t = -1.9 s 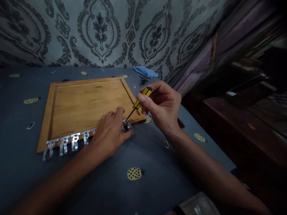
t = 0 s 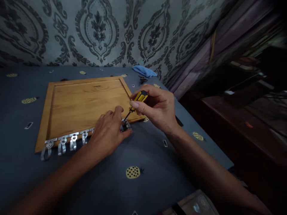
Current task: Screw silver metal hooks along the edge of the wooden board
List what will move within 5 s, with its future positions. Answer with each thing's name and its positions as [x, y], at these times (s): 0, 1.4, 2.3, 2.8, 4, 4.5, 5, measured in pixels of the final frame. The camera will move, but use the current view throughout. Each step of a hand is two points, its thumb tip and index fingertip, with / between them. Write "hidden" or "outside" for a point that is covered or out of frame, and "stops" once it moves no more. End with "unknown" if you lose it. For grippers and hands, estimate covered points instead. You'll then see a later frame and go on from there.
yellow and black screwdriver: [136, 104] [136, 104] [134, 102] [134, 101] [134, 97] stops
right hand: [127, 104]/[132, 102] [127, 103]/[136, 104] [125, 100]/[135, 101] [126, 97]/[137, 100] [125, 91]/[137, 96] [126, 91]/[137, 96] [128, 91]/[138, 96]

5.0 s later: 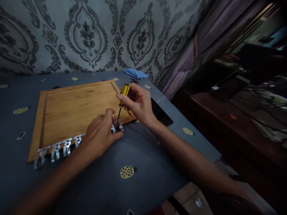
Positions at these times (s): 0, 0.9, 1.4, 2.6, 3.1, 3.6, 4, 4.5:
right hand: [113, 95]/[125, 98] [118, 96]/[130, 101] [115, 99]/[127, 103] [115, 104]/[125, 102] [112, 98]/[126, 98] [109, 96]/[123, 96] [108, 94]/[122, 95] [107, 95]/[120, 95]

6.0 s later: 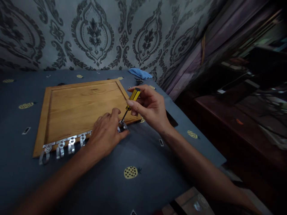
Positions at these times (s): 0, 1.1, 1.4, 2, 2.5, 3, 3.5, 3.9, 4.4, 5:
yellow and black screwdriver: [130, 103] [125, 100] [125, 99] [135, 101] [133, 103] [131, 103] [129, 102] [129, 102] [127, 99] [135, 102]
right hand: [125, 102]/[131, 96] [119, 96]/[127, 96] [117, 94]/[126, 95] [131, 94]/[140, 97] [127, 99]/[136, 101] [124, 103]/[138, 102] [120, 99]/[131, 97] [121, 103]/[129, 102] [117, 99]/[128, 100] [126, 101]/[137, 103]

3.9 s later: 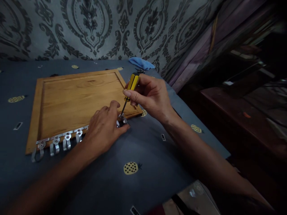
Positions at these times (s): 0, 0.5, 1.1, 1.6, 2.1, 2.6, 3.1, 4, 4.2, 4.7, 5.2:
yellow and black screwdriver: [129, 93] [126, 90] [136, 92] [136, 93] [135, 94] [134, 96] [134, 95] [136, 94] [135, 95] [133, 99] [133, 97]
right hand: [119, 94]/[129, 93] [115, 89]/[128, 90] [126, 91]/[138, 94] [125, 92]/[137, 95] [125, 94]/[135, 97] [122, 99]/[137, 100] [122, 98]/[138, 99] [123, 94]/[142, 98] [122, 95]/[140, 98] [119, 104]/[137, 102] [124, 100]/[128, 100]

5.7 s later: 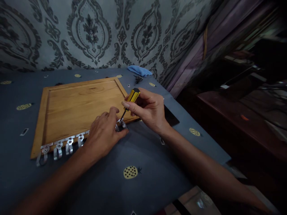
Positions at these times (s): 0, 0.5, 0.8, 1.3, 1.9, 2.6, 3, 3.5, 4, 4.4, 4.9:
yellow and black screwdriver: [130, 103] [137, 99] [134, 101] [131, 102] [130, 103] [135, 100] [132, 102] [130, 103] [129, 102] [130, 101] [133, 100]
right hand: [118, 104]/[130, 107] [126, 93]/[138, 103] [123, 97]/[135, 106] [122, 99]/[132, 107] [120, 102]/[131, 108] [126, 96]/[136, 106] [121, 100]/[132, 108] [118, 105]/[129, 107] [119, 105]/[130, 105] [119, 103]/[129, 100] [125, 95]/[135, 99]

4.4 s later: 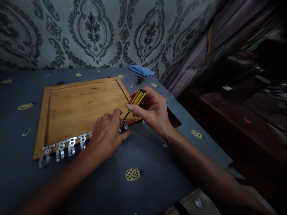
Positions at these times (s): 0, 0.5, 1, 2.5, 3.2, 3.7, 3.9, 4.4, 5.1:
yellow and black screwdriver: [134, 104] [137, 103] [134, 104] [134, 107] [135, 106] [134, 105] [134, 105] [132, 105] [139, 103]
right hand: [123, 106]/[133, 102] [129, 98]/[139, 101] [125, 103]/[137, 106] [121, 108]/[139, 110] [122, 106]/[140, 109] [123, 108]/[133, 108] [123, 107]/[130, 105] [123, 111]/[125, 107] [126, 101]/[138, 105]

